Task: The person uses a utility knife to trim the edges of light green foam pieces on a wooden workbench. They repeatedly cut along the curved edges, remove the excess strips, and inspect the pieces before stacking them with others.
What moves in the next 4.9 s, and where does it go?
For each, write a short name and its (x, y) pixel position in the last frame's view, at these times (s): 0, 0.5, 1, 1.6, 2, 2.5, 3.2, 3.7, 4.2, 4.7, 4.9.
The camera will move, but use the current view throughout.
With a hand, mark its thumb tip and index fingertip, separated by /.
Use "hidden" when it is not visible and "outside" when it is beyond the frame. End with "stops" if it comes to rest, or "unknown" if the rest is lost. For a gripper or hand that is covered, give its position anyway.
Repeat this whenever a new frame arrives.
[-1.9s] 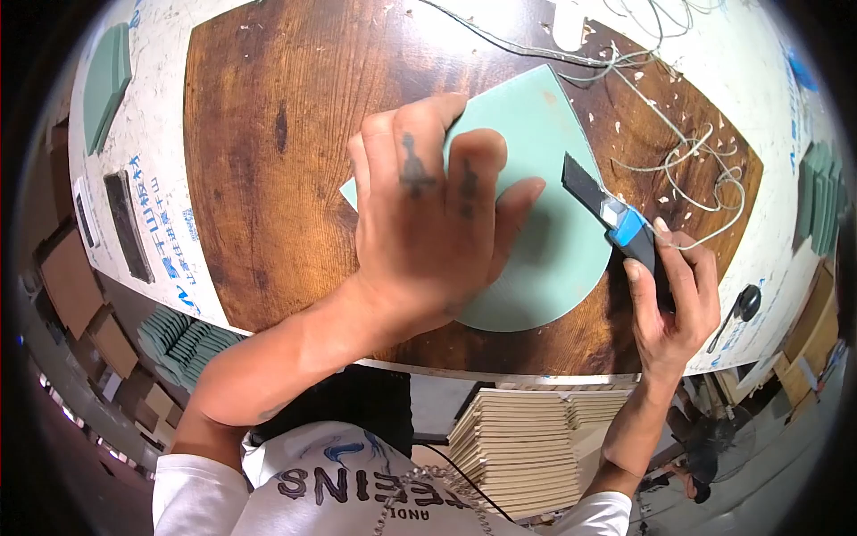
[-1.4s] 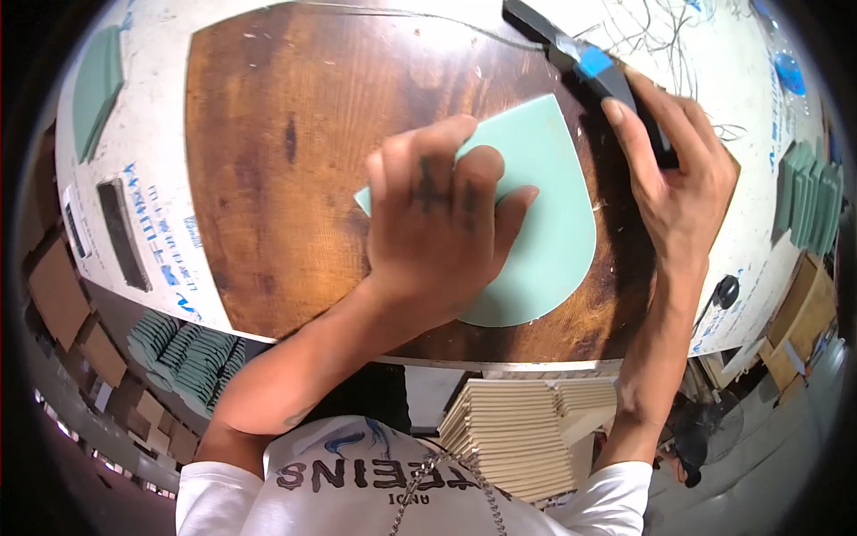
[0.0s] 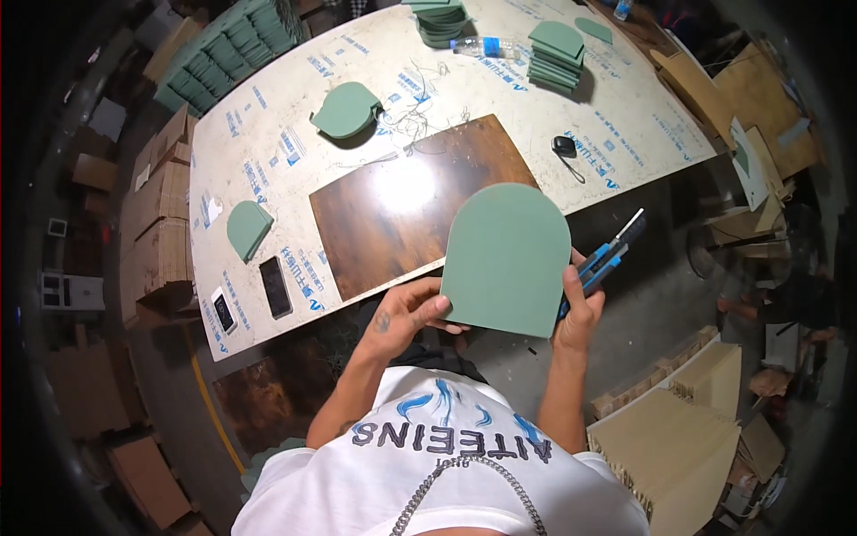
blue and black utility knife: (599, 264) (644, 332) (653, 342) (639, 327) (624, 304) (615, 295) (506, 313) (509, 331) (509, 328) (517, 325) (519, 324)
light green arch-shaped piece: (506, 261) (526, 295) (531, 302) (517, 290) (498, 277) (492, 282) (359, 307) (346, 327) (368, 327) (391, 313) (391, 313)
left hand: (447, 298)/(462, 289) (435, 381)/(461, 339) (428, 381)/(451, 335) (413, 365)/(442, 324) (409, 374)/(434, 319) (402, 367)/(435, 319) (372, 214)/(378, 248) (357, 216)/(355, 266) (377, 223)/(393, 275) (399, 212)/(425, 261) (396, 213)/(426, 268)
right hand: (568, 267)/(566, 245) (600, 347)/(600, 299) (615, 357)/(604, 309) (601, 344)/(585, 293) (583, 319)/(577, 281) (576, 314)/(567, 279) (458, 322)/(452, 308) (472, 344)/(452, 332) (476, 346)/(458, 337) (493, 340)/(476, 329) (493, 340)/(480, 327)

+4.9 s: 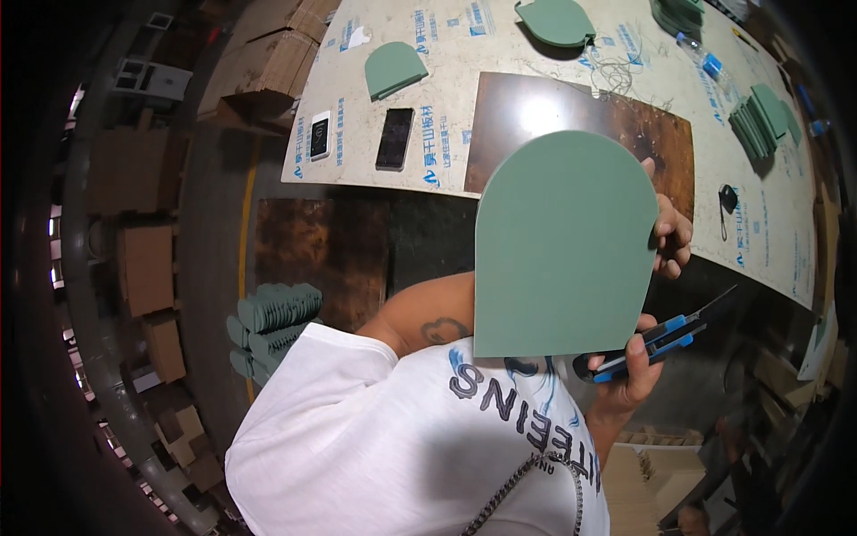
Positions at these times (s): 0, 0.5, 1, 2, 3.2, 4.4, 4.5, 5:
blue and black utility knife: (663, 339) (654, 337) (652, 335) (656, 328) (698, 379) (682, 354) stops
light green arch-shaped piece: (564, 248) (553, 252) (549, 246) (545, 244) (628, 239) (600, 241) stops
left hand: (637, 159)/(649, 238) (646, 162)/(644, 251) (631, 162)/(634, 223) (620, 171)/(630, 214) (532, 129)/(566, 135) (479, 117)/(577, 137) (481, 116)/(576, 138) (487, 116)/(565, 138)
right hand: (636, 339)/(624, 315) (624, 340)/(622, 308) (629, 337)/(612, 315) (623, 339)/(603, 310) (656, 367)/(666, 329) (650, 341)/(653, 307) (651, 341)/(654, 307) (657, 341)/(651, 307)

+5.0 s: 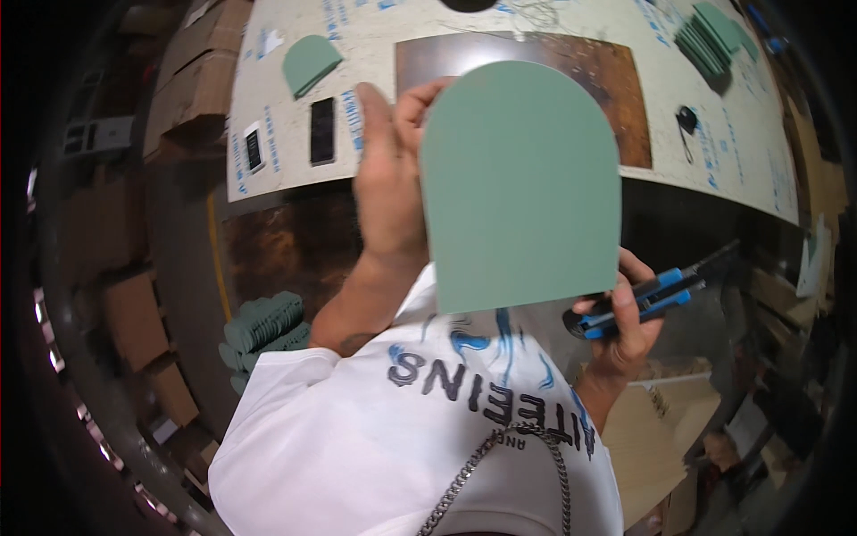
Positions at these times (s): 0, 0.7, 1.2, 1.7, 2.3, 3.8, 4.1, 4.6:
blue and black utility knife: (652, 297) (652, 288) (633, 238) (642, 147) outside (563, 3) (621, 19) (572, 283)
light green arch-shaped piece: (521, 188) (538, 188) (537, 148) (541, 63) outside hidden hidden hidden
light green arch-shaped piece: outside outside outside outside outside (459, 58) (457, 120) (512, 144)
left hand: (354, 90)/(459, 86) (450, 102)/(468, 95) (451, 97)/(479, 106) (474, 71)/(499, 78) (487, 114)/(467, 93) (455, 50)/(448, 54) (418, 101)/(426, 100) (492, 123)/(476, 101)
right hand: (622, 288)/(611, 249) (607, 281)/(604, 247) (604, 233)/(588, 211) (618, 140)/(608, 138) outside outside/(534, 4) (599, 12)/(599, 19) (566, 273)/(565, 272)

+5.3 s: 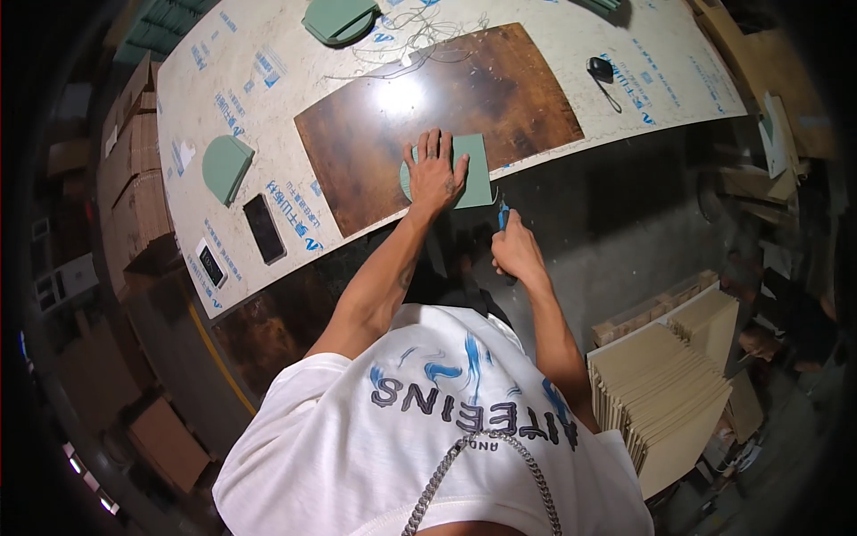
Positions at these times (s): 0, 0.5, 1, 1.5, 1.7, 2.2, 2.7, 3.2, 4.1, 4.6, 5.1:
blue and black utility knife: (503, 220) (499, 226) (501, 233) (486, 256) (501, 222) (523, 175) (527, 202) (508, 228) stops
light green arch-shaped piece: (449, 172) (450, 173) (449, 177) (446, 177) (442, 176) (454, 181) (442, 136) (448, 157) (451, 173) stops
left hand: (465, 157)/(447, 134) (466, 157)/(448, 134) (464, 158)/(447, 133) (462, 157)/(445, 134) (457, 158)/(442, 136) (443, 159)/(428, 166) (442, 161)/(453, 137) (462, 155)/(446, 122) (467, 163)/(449, 133) stops
right hand: (502, 234)/(514, 213) (498, 236)/(505, 230) (494, 239)/(504, 243) (482, 257)/(489, 252) (483, 219)/(490, 211) (502, 177)/(507, 178) (513, 200)/(510, 201) (499, 228)/(501, 227) (494, 230)/(503, 246) (492, 229)/(498, 242) (485, 221)/(489, 222)

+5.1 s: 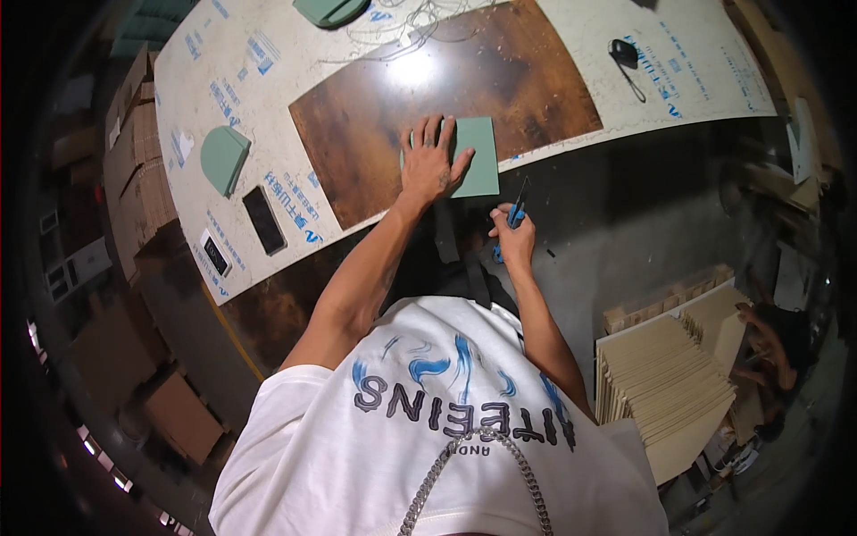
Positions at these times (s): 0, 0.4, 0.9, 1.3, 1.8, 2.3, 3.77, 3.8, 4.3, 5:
blue and black utility knife: (514, 218) (513, 195) (454, 216) (523, 236) (545, 163) (535, 197) (540, 162) (540, 162) (540, 147) (541, 79)
light green arch-shaped piece: (453, 158) (452, 153) (447, 133) (470, 103) (489, 83) stops
left hand: (471, 152)/(452, 120) (444, 171)/(412, 155) (447, 133)/(413, 112) (482, 92)/(468, 60) (499, 69)/(484, 41) (497, 67)/(481, 40) (497, 64)/(481, 37) (497, 65)/(481, 38) (495, 70)/(480, 42) (497, 72)/(482, 43)
right hand: (493, 212)/(498, 212) (493, 185)/(500, 181) (438, 214)/(442, 215) (528, 216)/(520, 214) (546, 176)/(547, 159) (534, 209)/(538, 196) (538, 185)/(550, 162) (538, 185)/(550, 161) (541, 171)/(552, 147) (546, 99)/(555, 83)

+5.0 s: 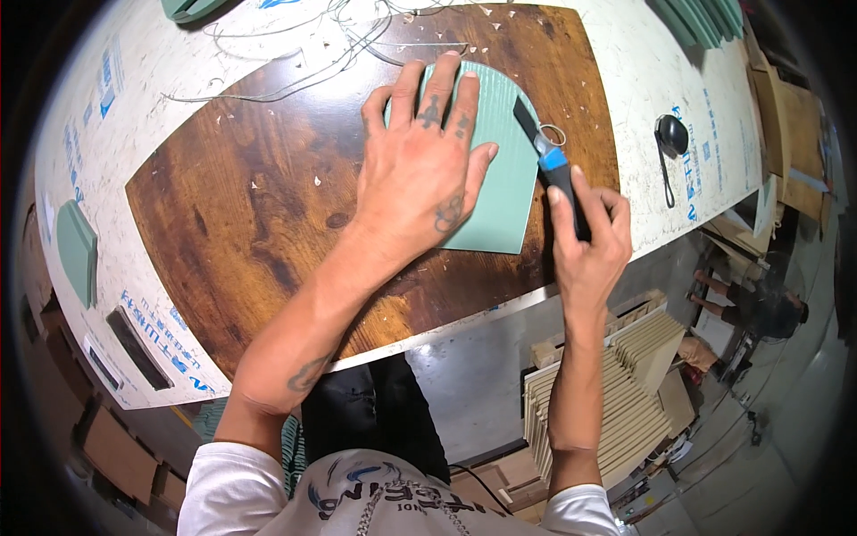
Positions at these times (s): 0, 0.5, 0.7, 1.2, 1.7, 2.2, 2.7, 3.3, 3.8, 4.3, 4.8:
blue and black utility knife: (553, 161) (537, 253) (521, 265) (544, 234) (550, 166) (522, 281) (537, 246) (545, 263) (542, 257) (541, 221) (541, 253)
light green arch-shaped piece: (469, 161) (447, 190) (445, 191) (449, 187) (449, 189) (441, 223) (435, 221) (452, 230) (445, 225) (443, 221) (450, 224)
left hand: (486, 143)/(471, 78) (484, 153)/(484, 97) (470, 164)/(448, 105) (461, 163)/(448, 108) (459, 170)/(447, 112) (436, 196)/(410, 140) (433, 198)/(418, 143) (487, 222)/(498, 143) (449, 184)/(401, 137) (456, 182)/(424, 128) (429, 161)/(403, 142)
right hand: (553, 198)/(575, 174) (535, 278)/(561, 253) (516, 290)/(546, 269) (537, 259)/(567, 239) (556, 197)/(575, 176) (520, 305)/(552, 278) (538, 272)/(565, 242) (547, 284)/(571, 254) (542, 281)/(568, 252) (546, 246)/(567, 213) (541, 277)/(566, 244)

